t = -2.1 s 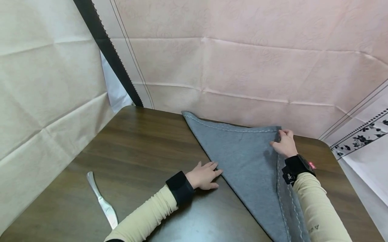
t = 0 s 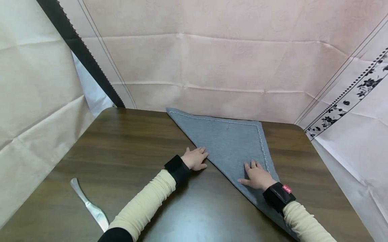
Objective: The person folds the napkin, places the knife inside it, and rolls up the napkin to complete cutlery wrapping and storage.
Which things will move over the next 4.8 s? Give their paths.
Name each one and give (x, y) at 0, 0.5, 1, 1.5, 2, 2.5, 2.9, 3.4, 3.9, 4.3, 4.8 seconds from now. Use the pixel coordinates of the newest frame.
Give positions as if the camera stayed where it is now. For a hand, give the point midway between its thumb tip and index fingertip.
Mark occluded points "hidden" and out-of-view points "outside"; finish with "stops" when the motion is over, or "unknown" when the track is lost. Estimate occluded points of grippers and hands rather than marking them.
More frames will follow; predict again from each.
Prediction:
gray cloth napkin: (234, 148) (226, 151) (216, 156) (210, 159) (207, 160) stops
left hand: (206, 160) (200, 169) (195, 182) (195, 192) (192, 186) (168, 170) (162, 171) (133, 169) (126, 170) (106, 178) (89, 194)
right hand: (240, 173) (239, 178) (238, 182) (237, 181) (236, 177) (246, 180) (250, 184) (280, 194) stops

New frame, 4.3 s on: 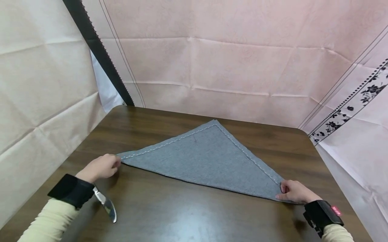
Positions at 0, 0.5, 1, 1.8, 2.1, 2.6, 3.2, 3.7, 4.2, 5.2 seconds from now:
silver table knife: (101, 198) (101, 198) (109, 195) (111, 185) (121, 181) (143, 168) (166, 161) (190, 161) (203, 166) (211, 175)
left hand: (116, 169) (100, 183) (95, 188) (99, 186) (108, 188) (130, 179) (156, 168) (180, 164) (193, 167) (203, 173)

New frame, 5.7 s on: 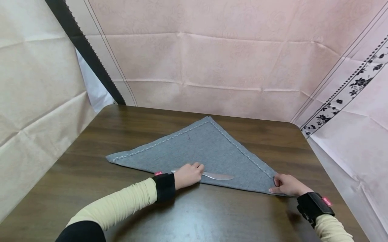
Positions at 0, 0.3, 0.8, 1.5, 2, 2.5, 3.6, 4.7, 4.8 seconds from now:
left hand: (198, 173) (199, 173) (200, 170) (188, 166) (149, 146) (116, 152) (132, 144) (159, 156) (157, 158)
right hand: (272, 189) (272, 189) (272, 189) (272, 189) (255, 184) (197, 174) (183, 174) (162, 152) (167, 149)

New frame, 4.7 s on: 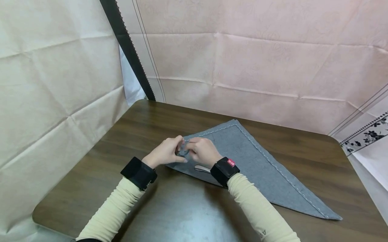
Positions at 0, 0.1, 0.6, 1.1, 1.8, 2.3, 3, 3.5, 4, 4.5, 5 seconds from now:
left hand: (184, 154) (181, 155) (188, 154) (193, 162) (194, 172) (192, 174) (209, 160) (215, 147) (213, 145) (215, 144) (238, 187)
right hand: (188, 150) (192, 149) (200, 153) (224, 154) (250, 179) (254, 192) (253, 197) (253, 198) (252, 199) stops

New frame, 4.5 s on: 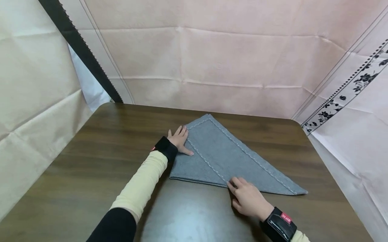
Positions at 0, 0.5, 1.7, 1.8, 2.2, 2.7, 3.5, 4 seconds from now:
left hand: (190, 142) (216, 181) (226, 184) (226, 184) (227, 184) (227, 181) (213, 152) (179, 162)
right hand: (228, 190) (228, 192) (297, 196) (298, 197) (296, 179) (257, 162) (233, 166) (231, 180)

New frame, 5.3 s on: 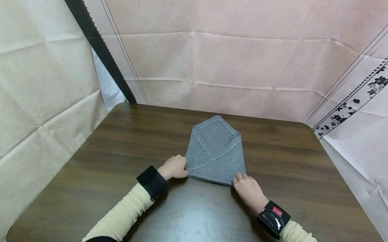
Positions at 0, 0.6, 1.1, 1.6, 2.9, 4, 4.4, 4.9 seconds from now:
left hand: (182, 171) (188, 177) (195, 178) (193, 172) (196, 171) (196, 164) (201, 158) (211, 176)
right hand: (239, 184) (233, 185) (234, 187) (230, 184) (233, 180) (232, 165) (230, 159) (233, 161)

